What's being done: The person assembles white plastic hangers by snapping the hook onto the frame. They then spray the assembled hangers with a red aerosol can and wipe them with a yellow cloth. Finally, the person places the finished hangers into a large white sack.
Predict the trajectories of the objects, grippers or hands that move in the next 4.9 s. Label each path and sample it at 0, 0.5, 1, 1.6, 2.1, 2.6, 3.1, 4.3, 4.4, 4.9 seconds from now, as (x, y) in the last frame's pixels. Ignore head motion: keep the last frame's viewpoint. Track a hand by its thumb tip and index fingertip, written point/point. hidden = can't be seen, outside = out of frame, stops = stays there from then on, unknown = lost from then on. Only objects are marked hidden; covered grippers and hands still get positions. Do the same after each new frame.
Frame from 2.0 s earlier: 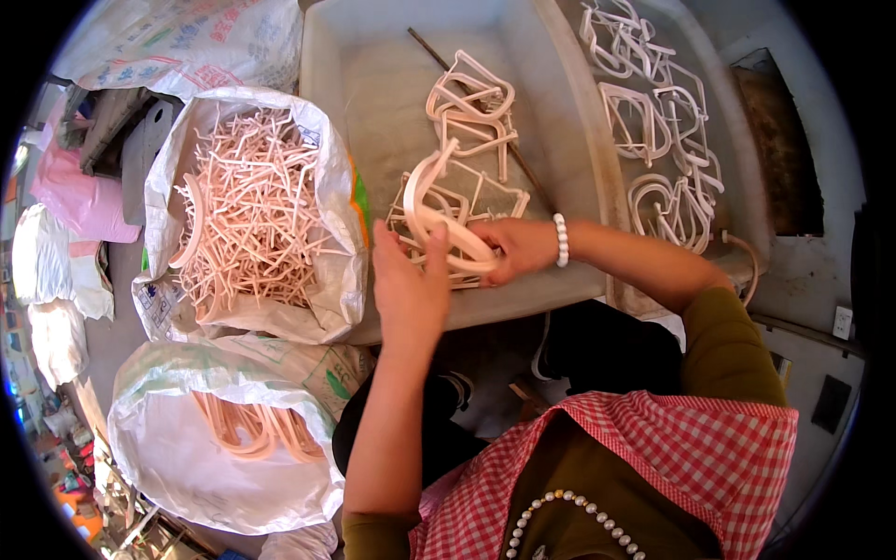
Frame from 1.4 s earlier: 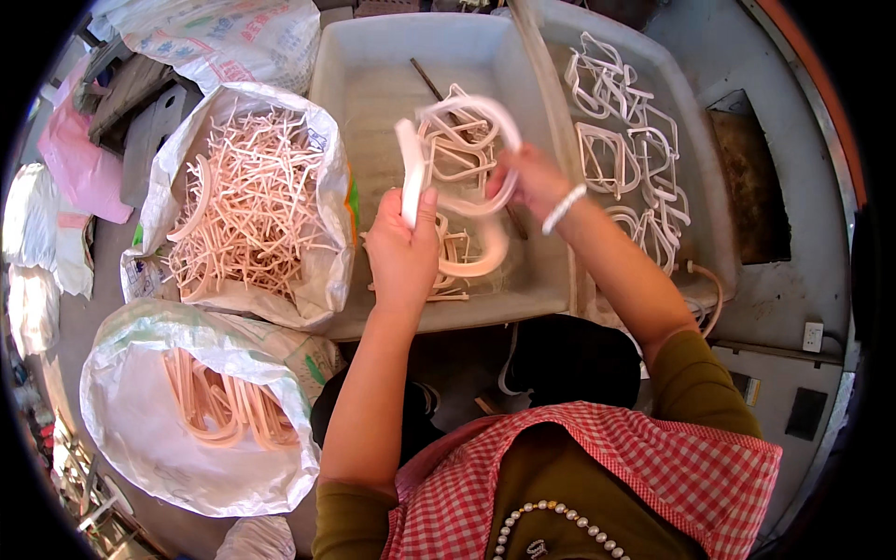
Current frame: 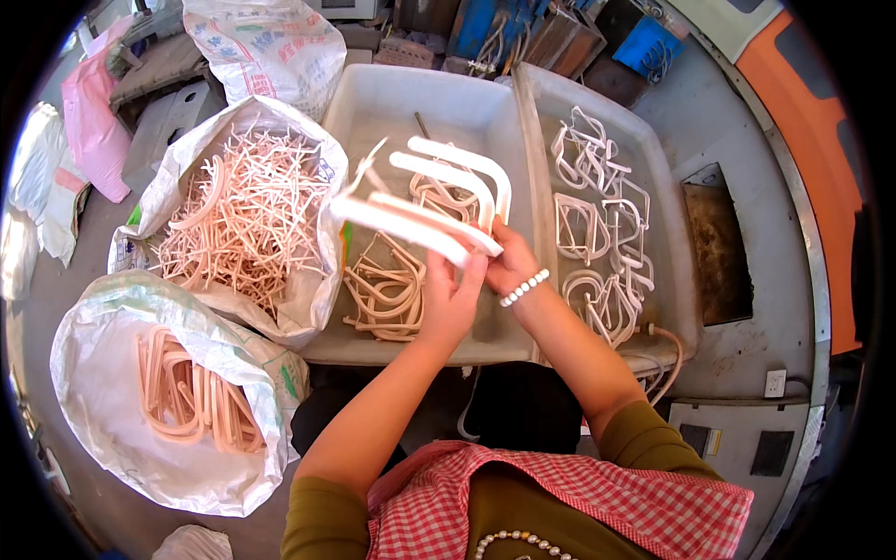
bunch of pale pink plastic hangers: (420, 217) (427, 214) (433, 221) (450, 228) (422, 285) (290, 235) (316, 220) (398, 269) (419, 268) (421, 265)
pale pink hanger pair with sprue: (385, 287) (385, 287) (385, 287) (385, 287) (385, 287) (385, 287) (397, 292) (538, 193) (551, 177) (495, 143)
left hand: (460, 247)/(457, 234) (440, 228)/(443, 204) (479, 263)/(476, 245) (454, 262)/(442, 271) (475, 308)/(471, 274) (306, 223)/(318, 235) (337, 218)/(344, 227) (397, 239)/(405, 241) (432, 255)/(432, 253) (456, 274)/(454, 263)
right hand: (496, 216)/(470, 217) (493, 227)/(467, 226) (470, 234)/(445, 239) (473, 149)/(465, 140) (309, 311)/(317, 320) (363, 143)/(375, 131) (392, 309)/(385, 279) (548, 230)/(542, 215) (550, 215)/(544, 199) (494, 186)/(478, 178)

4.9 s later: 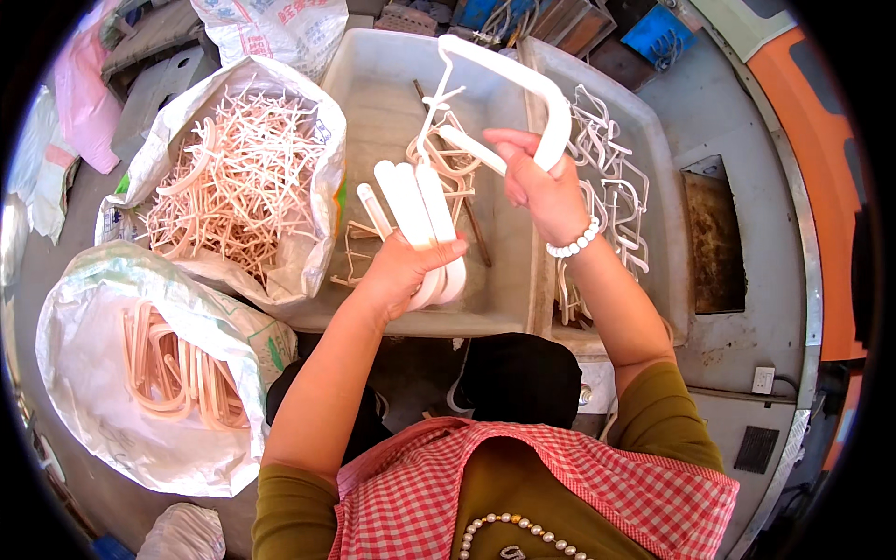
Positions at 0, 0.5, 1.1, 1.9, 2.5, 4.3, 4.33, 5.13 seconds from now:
bunch of pale pink plastic hangers: (420, 231) (378, 220) (389, 224) (406, 226) (295, 210) (381, 238) (374, 237) (400, 228)
pale pink hanger pair with sprue: (511, 105) (611, 142) (545, 152) (428, 235) hidden hidden hidden hidden
pale pink hanger pair with sprue: (397, 268) (397, 268) (397, 268) (397, 268) (397, 268) (489, 144) (506, 137) (437, 196)
left hand: (457, 241)/(455, 230) (406, 202)/(402, 191) (399, 192)/(408, 197) (447, 238)/(444, 231) (321, 181)/(319, 180) (416, 250)/(406, 233) (412, 245)/(402, 230) (415, 220)/(421, 206)
right hand: (503, 152)/(486, 143) (597, 198)/(591, 184) (465, 246)/(481, 205) (457, 122)/(439, 126) (375, 132)/(378, 131) (533, 166)/(522, 171) (523, 176)/(520, 175) (451, 249)/(441, 250)

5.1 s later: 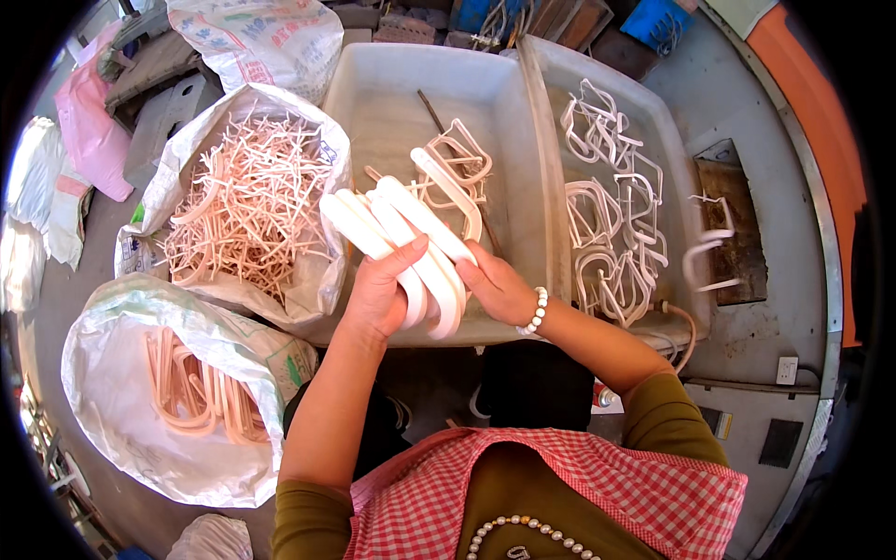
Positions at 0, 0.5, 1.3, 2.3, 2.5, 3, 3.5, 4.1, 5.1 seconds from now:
bunch of pale pink plastic hangers: (406, 245) (409, 257) (397, 257) (429, 275) (431, 278) (444, 289) (442, 312) (396, 328) (340, 352)
pale pink hanger pair with sprue: (441, 210) (443, 250) hidden hidden hidden hidden hidden hidden hidden
left hand: (419, 237)/(425, 221) (447, 255)/(438, 231) (424, 244)/(417, 227) (459, 276)/(456, 252) (466, 285)/(464, 261) (474, 301)/(475, 270) (464, 337)/(470, 298) (296, 288)/(408, 283) (329, 495)/(381, 404)
right hand: (458, 262)/(449, 263) (443, 139)/(420, 152) (386, 180)/(391, 180) (456, 228)/(441, 222) (465, 231)/(449, 225) (459, 279)/(443, 257) (462, 305)/(443, 288) (498, 398)/(481, 393) (435, 381)/(370, 386)

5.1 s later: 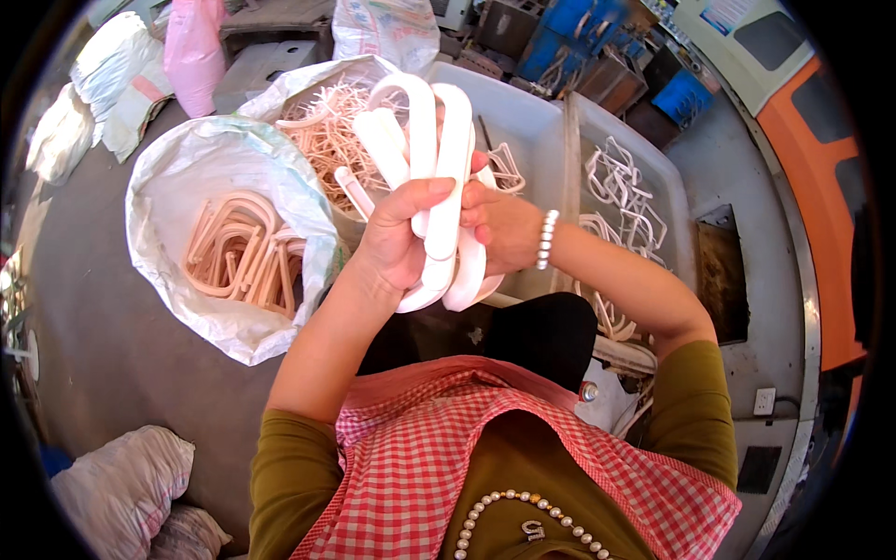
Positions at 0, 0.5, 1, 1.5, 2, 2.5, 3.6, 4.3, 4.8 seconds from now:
bunch of pale pink plastic hangers: (431, 189) (254, 142) (249, 226) (266, 246) (227, 204) (285, 261) (262, 237) stops
large white woven sack: (231, 238) (231, 238) (231, 238) (231, 238) (236, 246) (248, 256) (221, 239) (225, 216) (219, 246)
left hand: (442, 187)/(484, 160) (321, 176)/(308, 133) (278, 229)/(259, 200) (280, 230)/(267, 200) (293, 200)/(280, 177) (346, 297)/(344, 279) (144, 280)/(143, 283) (176, 236)/(152, 217) (285, 264)/(284, 238)
right hand: (473, 262)/(433, 234) (539, 183)/(532, 154) (508, 210)/(495, 185) (340, 245)/(337, 190) (329, 237)/(338, 210) (357, 224)/(352, 219) (271, 158)/(281, 151) (295, 150)/(297, 140) (405, 178)/(402, 167)

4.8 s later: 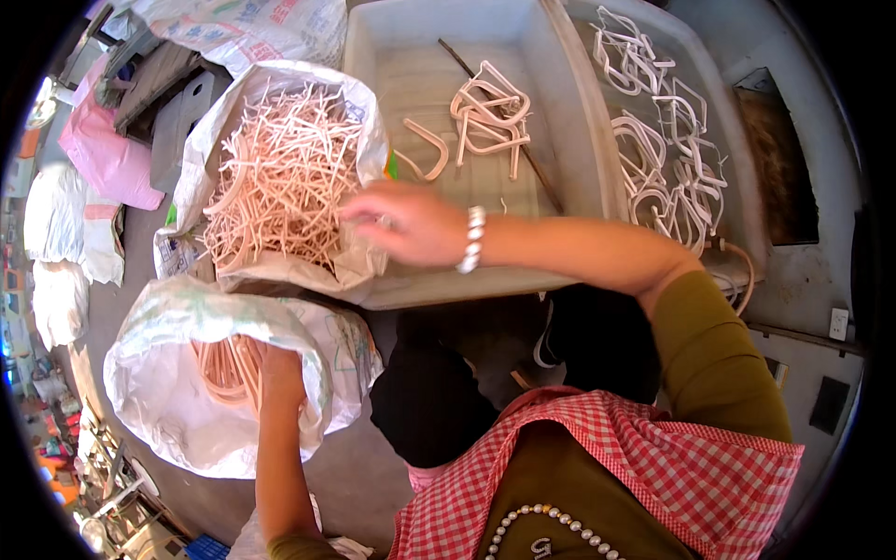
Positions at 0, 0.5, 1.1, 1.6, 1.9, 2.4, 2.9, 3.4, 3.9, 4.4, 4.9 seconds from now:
large white woven sack: (231, 378) (250, 341) stops
bunch of pale pink plastic hangers: (424, 151) (424, 151) (418, 164) (449, 217) (445, 211) (422, 196) (426, 182) (450, 216) (443, 209) (447, 213) (455, 197)
pale pink hanger pair with sprue: (490, 112) (490, 106) (497, 155) (516, 186) (506, 211) (495, 190) (516, 168) (548, 81) (480, 171) (470, 208) hidden
left hand: (299, 357)/(283, 328) (434, 293)/(413, 256) (417, 151)/(414, 158) (456, 213)/(454, 211) (454, 208)/(453, 205) (439, 215)/(439, 216) (450, 214)/(449, 213) (455, 217)/(459, 221) (440, 205)/(454, 198) (481, 226)/(481, 222) (467, 215)/(473, 217)
right hand: (362, 235)/(351, 218) (463, 149)/(458, 138) (505, 151)/(518, 155) (541, 144)/(544, 162) (523, 162)/(513, 181) (507, 179)/(505, 167) (545, 126)/(552, 131) (595, 77)/(591, 80) (499, 248)/(488, 226) (471, 125)/(455, 135) (260, 209)/(238, 191)

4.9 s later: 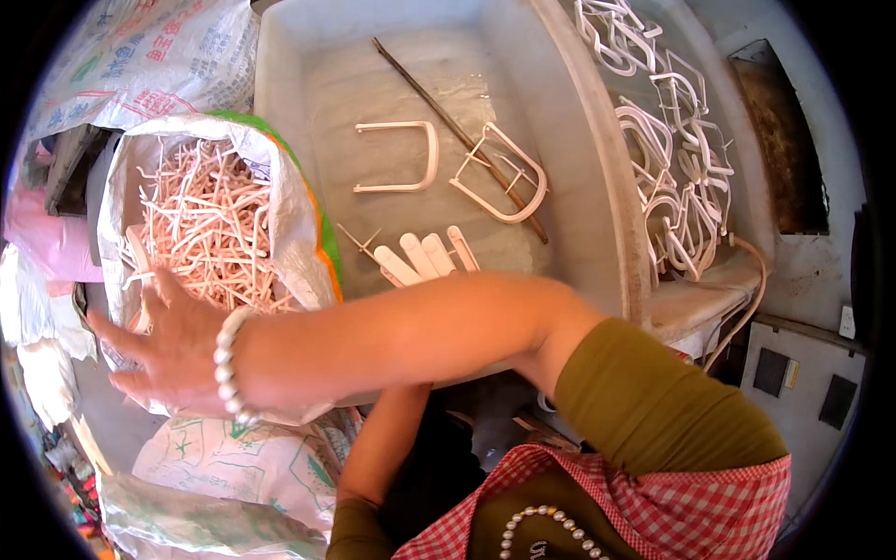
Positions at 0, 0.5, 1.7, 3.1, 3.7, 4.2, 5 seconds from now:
bunch of pale pink plastic hangers: (423, 258) (397, 294) (403, 279) (423, 274) (426, 278) (475, 341) (586, 315)
pale pink U-shaped plastic hanger: (399, 155) (399, 155) (456, 231) (427, 265) hidden hidden hidden
pale pink hanger with sprue: (501, 174) (501, 174) (501, 174) (460, 216) (444, 265) hidden hidden
left hand: (441, 281)/(450, 276) (406, 285)/(418, 284) (405, 279)/(409, 266) (411, 273)/(426, 249) (451, 280)/(442, 252) (453, 272)/(458, 250) (605, 352)/(558, 267)
right hand: (164, 393)/(133, 371) (427, 194)/(422, 189) (476, 212)/(473, 205) (516, 200)/(502, 219) (431, 189)/(416, 212) (149, 362)/(142, 318) (667, 321)/(673, 311)

